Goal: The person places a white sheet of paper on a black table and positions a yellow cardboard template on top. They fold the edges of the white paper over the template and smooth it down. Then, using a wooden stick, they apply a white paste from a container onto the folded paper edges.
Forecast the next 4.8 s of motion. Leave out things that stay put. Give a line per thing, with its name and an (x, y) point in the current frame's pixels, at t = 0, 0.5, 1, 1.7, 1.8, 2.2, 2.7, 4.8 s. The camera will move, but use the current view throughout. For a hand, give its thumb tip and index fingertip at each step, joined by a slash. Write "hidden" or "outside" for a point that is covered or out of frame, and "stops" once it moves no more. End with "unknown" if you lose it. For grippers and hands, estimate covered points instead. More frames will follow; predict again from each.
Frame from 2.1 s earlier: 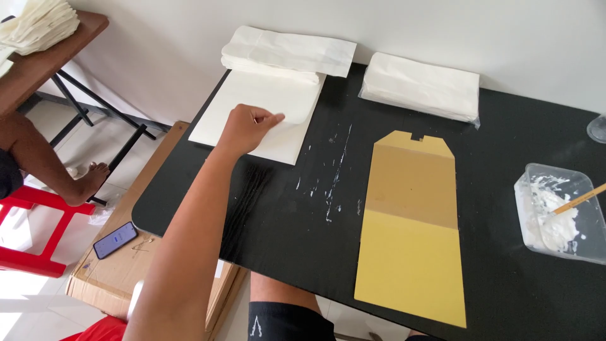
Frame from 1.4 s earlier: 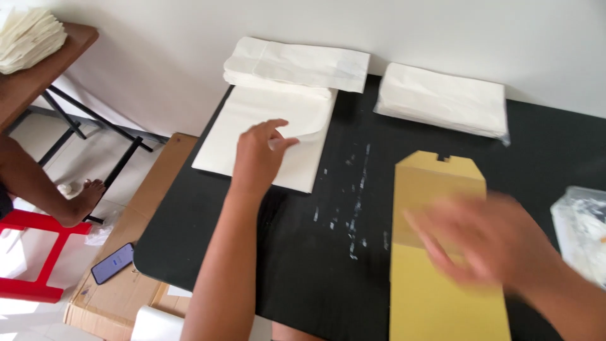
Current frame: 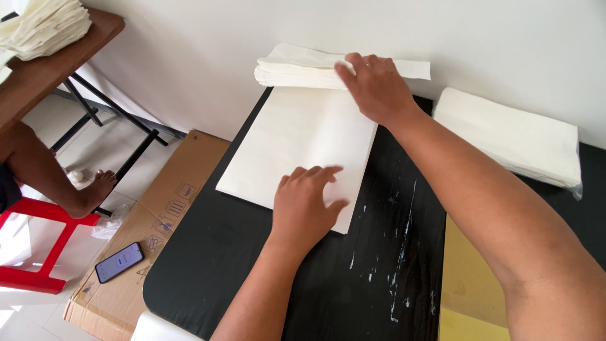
white paper sheet: (299, 152) (289, 133) (285, 162) hidden hidden outside outside outside
yellow cardboard template: (478, 308) (478, 308) (478, 308) (478, 308) (478, 308) (478, 308) (478, 308) outside
loose stack of folded white paper bags: (327, 69) (328, 65) (352, 82) stops
left hand: (343, 201)/(339, 169) (271, 190)/(302, 159) (254, 208)/(250, 188) unknown
right hand: (360, 80)/(343, 70) (370, 81)/(353, 73) (355, 115)/(341, 106) outside outside outside outside outside

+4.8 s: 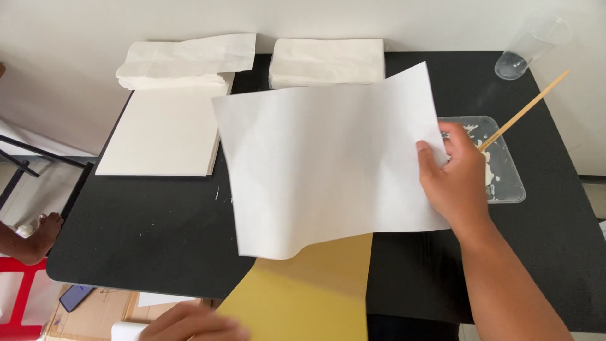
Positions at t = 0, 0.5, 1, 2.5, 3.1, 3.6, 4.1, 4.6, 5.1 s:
white paper sheet: (327, 161) (334, 165) (332, 188) (335, 161) stops
yellow cardboard template: (303, 294) hidden hidden (323, 203) (324, 210) (326, 209) (324, 212) stops
right hand: (424, 145)/(428, 131) (403, 149)/(412, 132) (372, 174)/(377, 135) (374, 177)/(366, 156) (378, 174)/(369, 152) (378, 174)/(369, 154) (378, 174)/(368, 154) (378, 175)/(370, 154) (379, 170)/(379, 145)

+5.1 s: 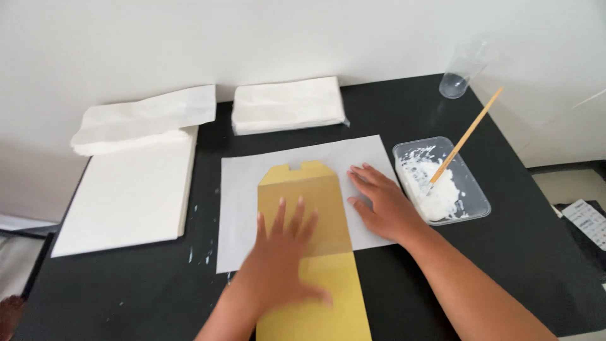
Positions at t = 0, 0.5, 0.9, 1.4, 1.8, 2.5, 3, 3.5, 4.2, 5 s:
yellow cardboard template: (307, 254) (307, 246) (325, 250) stops
left hand: (325, 293)/(319, 218) outside/(352, 309) outside/(374, 319) outside/(373, 321) outside/(372, 324) outside/(373, 326) outside/(374, 327) (357, 322)/(360, 293) unknown
right hand: (352, 198)/(349, 173) (350, 197)/(346, 172) (370, 192)/(349, 169) (365, 187)/(351, 168) (369, 186)/(353, 164) (369, 187)/(355, 163) (370, 187)/(355, 164) (368, 185)/(356, 163) (356, 181)/(353, 164) (356, 177)/(357, 161)

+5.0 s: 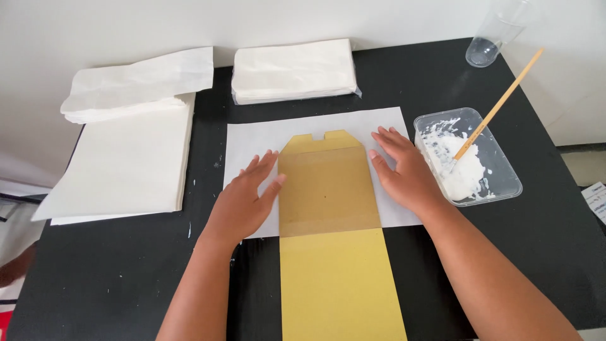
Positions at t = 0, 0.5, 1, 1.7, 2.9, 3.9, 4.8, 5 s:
white paper sheet: (320, 171) (320, 171) (320, 171) (307, 175) (282, 178) stops
left hand: (283, 176)/(277, 154) (292, 201)/(280, 163) (298, 205)/(286, 164) (301, 214)/(292, 173) (306, 175)/(305, 152) (311, 179)/(313, 157) (340, 181)/(342, 161) (357, 168)/(355, 149)
right hand: (371, 154)/(372, 135) (368, 160)/(369, 141) (375, 152)/(380, 130) (364, 162)/(378, 130) (321, 191)/(327, 152) (306, 218)/(329, 179) (306, 221)/(323, 185) (305, 222)/(323, 186)

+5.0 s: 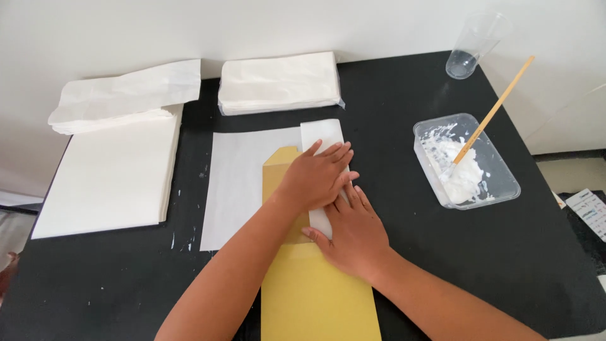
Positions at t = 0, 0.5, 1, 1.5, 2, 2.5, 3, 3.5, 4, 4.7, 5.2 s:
left hand: (355, 174)/(352, 156) (351, 152)/(349, 129) (322, 203)/(325, 181) (313, 210)/(318, 184) (316, 218)/(316, 184) unknown
right hand: (303, 231)/(321, 193) (305, 228)/(321, 184) (304, 231)/(320, 189) (319, 209)/(331, 177) (321, 190)/(333, 164) (331, 185)/(340, 162) (326, 139)/(333, 127) (319, 138)/(325, 119) (304, 185)/(317, 154) (324, 165)/(337, 149) (316, 136)/(331, 121)

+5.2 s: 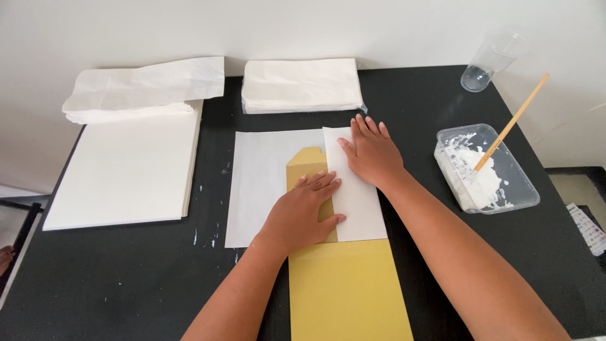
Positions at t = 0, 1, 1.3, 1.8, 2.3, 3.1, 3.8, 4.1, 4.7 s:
white paper sheet: (304, 185) (305, 185) (305, 185) (305, 185) (305, 185) (306, 183) (330, 185) stops
left hand: (340, 218)/(340, 183) (323, 270)/(298, 253) (322, 275)/(293, 244) (331, 267)/(288, 228) (253, 247)/(228, 209) (240, 223)/(222, 196) (288, 209)/(290, 178) (340, 214)/(352, 192) (346, 232)/(350, 205)
right hand: (342, 139)/(354, 125) (345, 189)/(351, 157) (345, 190)/(351, 157) (344, 190)/(352, 157) (344, 191)/(352, 162) (344, 190)/(352, 162) (344, 189)/(353, 163) (348, 189)/(351, 162) (356, 186)/(350, 160)

